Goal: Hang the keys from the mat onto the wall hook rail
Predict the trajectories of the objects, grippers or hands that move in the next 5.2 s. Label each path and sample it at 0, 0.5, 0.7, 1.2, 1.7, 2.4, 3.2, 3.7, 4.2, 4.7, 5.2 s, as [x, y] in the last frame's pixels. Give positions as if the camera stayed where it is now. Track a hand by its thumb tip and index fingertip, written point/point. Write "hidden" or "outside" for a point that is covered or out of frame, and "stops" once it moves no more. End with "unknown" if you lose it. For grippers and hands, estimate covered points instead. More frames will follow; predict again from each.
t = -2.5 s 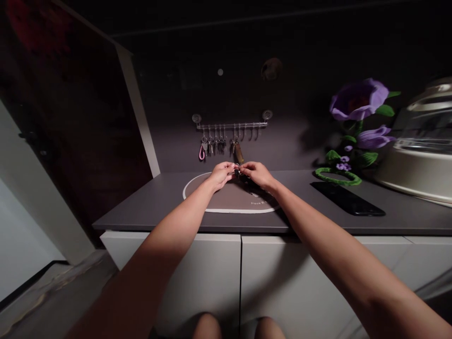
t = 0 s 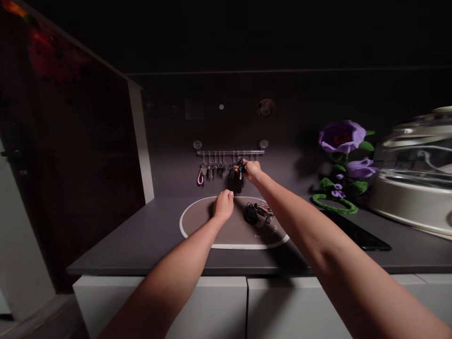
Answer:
key bunch with large ring: [260, 211] [260, 211] [260, 211] [260, 211] [260, 211] [260, 211] [260, 211] [260, 211] [260, 211] [241, 197] [235, 194]
left hand: [232, 193]/[233, 199] [231, 193]/[233, 199] [231, 193]/[233, 199] [232, 193]/[234, 199] [236, 195]/[237, 199] [244, 202]/[245, 203] [275, 223]/[265, 224] [262, 219]/[261, 222] [250, 206]/[251, 208] [241, 194]/[241, 196] [232, 193]/[232, 194]

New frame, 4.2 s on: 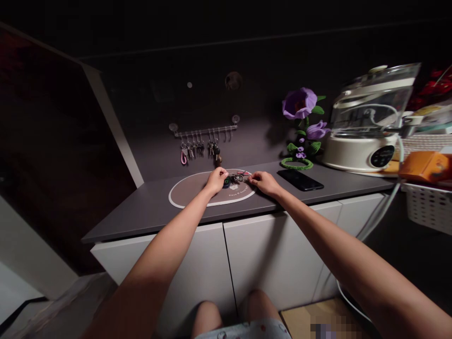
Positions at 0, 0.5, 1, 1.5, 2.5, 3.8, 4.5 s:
key bunch with large ring: [238, 178] [222, 169] [216, 167] [218, 166] [222, 172] [220, 150] [220, 142]
left hand: [226, 174]/[227, 175] [217, 165]/[217, 167] [210, 165]/[210, 165] [207, 163]/[206, 163] [213, 169]/[212, 167] [215, 163]/[219, 166] [217, 166]/[220, 169]
right hand: [250, 181]/[249, 182] [249, 181]/[248, 182] [245, 179]/[244, 181] [220, 170]/[222, 170] [225, 164]/[227, 165] [221, 143]/[225, 147] [223, 135]/[224, 135]

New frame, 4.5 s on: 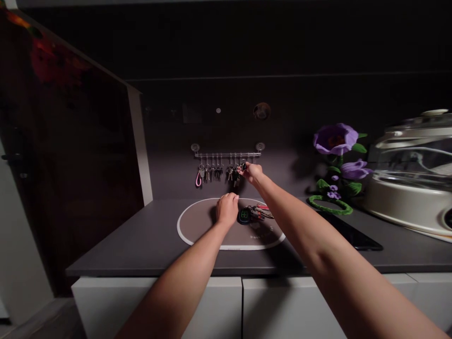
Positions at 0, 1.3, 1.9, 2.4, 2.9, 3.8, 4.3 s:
key bunch with green and black fob: [246, 216] [246, 216] [246, 216] [246, 216] [244, 212] [237, 204] [237, 202]
left hand: [236, 197]/[239, 200] [242, 205]/[241, 206] [243, 210]/[239, 206] [252, 222]/[239, 216] unknown
right hand: [244, 162]/[246, 162] [246, 176]/[247, 174] [256, 201]/[253, 198] [257, 205]/[253, 204] [257, 206]/[253, 205] [251, 205]/[248, 204] [247, 204]/[244, 202]

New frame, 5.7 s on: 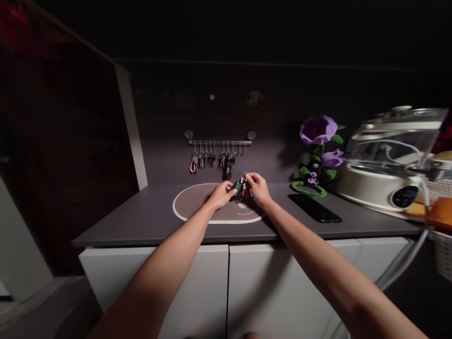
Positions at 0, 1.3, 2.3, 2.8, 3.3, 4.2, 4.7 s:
key bunch with green and black fob: [240, 187] [239, 161] [239, 164] stops
left hand: [237, 191]/[235, 189] [231, 184]/[232, 187] [231, 184]/[232, 187] [232, 186]/[233, 189] [233, 190]/[235, 192] stops
right hand: [246, 175]/[245, 178] [244, 148]/[243, 151] [243, 152]/[243, 155] [247, 162]/[248, 158] [250, 187]/[251, 189] [247, 190]/[248, 192] [244, 183]/[245, 184]

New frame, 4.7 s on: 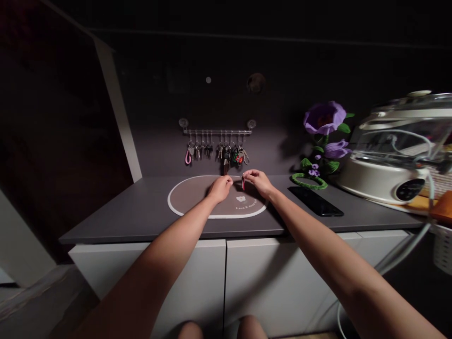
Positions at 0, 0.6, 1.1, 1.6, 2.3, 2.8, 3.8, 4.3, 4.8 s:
key with red tag: [244, 184] [247, 168] [251, 147] [250, 147] [247, 151] stops
keys with pink loop: [188, 156] [188, 156] [188, 156] [188, 156] [188, 156] [188, 156] [188, 156] [199, 152] [205, 151]
small bunch of metal keys: [198, 152] [198, 152] [198, 152] [198, 152] [198, 152] [198, 152] [198, 152] [205, 150] [208, 149]
left hand: [230, 183]/[233, 185] [231, 181]/[232, 184] [231, 180]/[231, 184] [230, 180]/[231, 184] [228, 179]/[229, 178] [219, 182]/[202, 151] [194, 160]/[184, 147] [199, 141]/[200, 145] [202, 139]/[211, 141]
right hand: [243, 175]/[244, 176] [247, 160]/[248, 164] [249, 138]/[249, 140] [247, 139]/[249, 140] [246, 149]/[248, 146] [232, 176]/[244, 151] [241, 153]/[249, 147] [236, 144]/[236, 149] [238, 140]/[229, 145]

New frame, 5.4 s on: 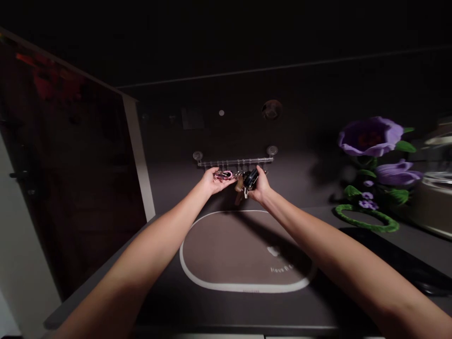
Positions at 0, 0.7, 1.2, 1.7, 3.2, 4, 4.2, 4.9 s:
key bunch with black fob: [249, 181] [243, 187] [249, 234] [249, 234] hidden hidden hidden hidden
key bunch with large ring: [251, 182] [246, 190] hidden hidden hidden hidden hidden hidden
key bunch with green and black fob: [254, 179] [248, 186] [259, 237] stops
keys with pink loop: [224, 175] [221, 186] [211, 228] [214, 233] stops
small bunch of metal keys: [227, 175] [224, 186] hidden hidden hidden hidden hidden hidden
small bunch of dark keys: [230, 175] [227, 186] hidden hidden hidden hidden hidden hidden
keys with brown strap: [240, 189] [238, 201] [238, 232] [238, 232] hidden hidden hidden hidden
left hand: [219, 169]/[225, 169] [218, 178]/[222, 179] [216, 220]/[216, 218] [208, 223]/[209, 206] [205, 207]/[203, 219] [203, 228]/[206, 231] [203, 230]/[206, 233] [201, 223]/[204, 226]
right hand: [257, 165]/[245, 170] [247, 172]/[242, 179] [260, 216]/[259, 217] [267, 224]/[258, 216] [225, 208]/[226, 226] [214, 219]/[211, 220] [213, 221]/[212, 223] [211, 222]/[212, 223]

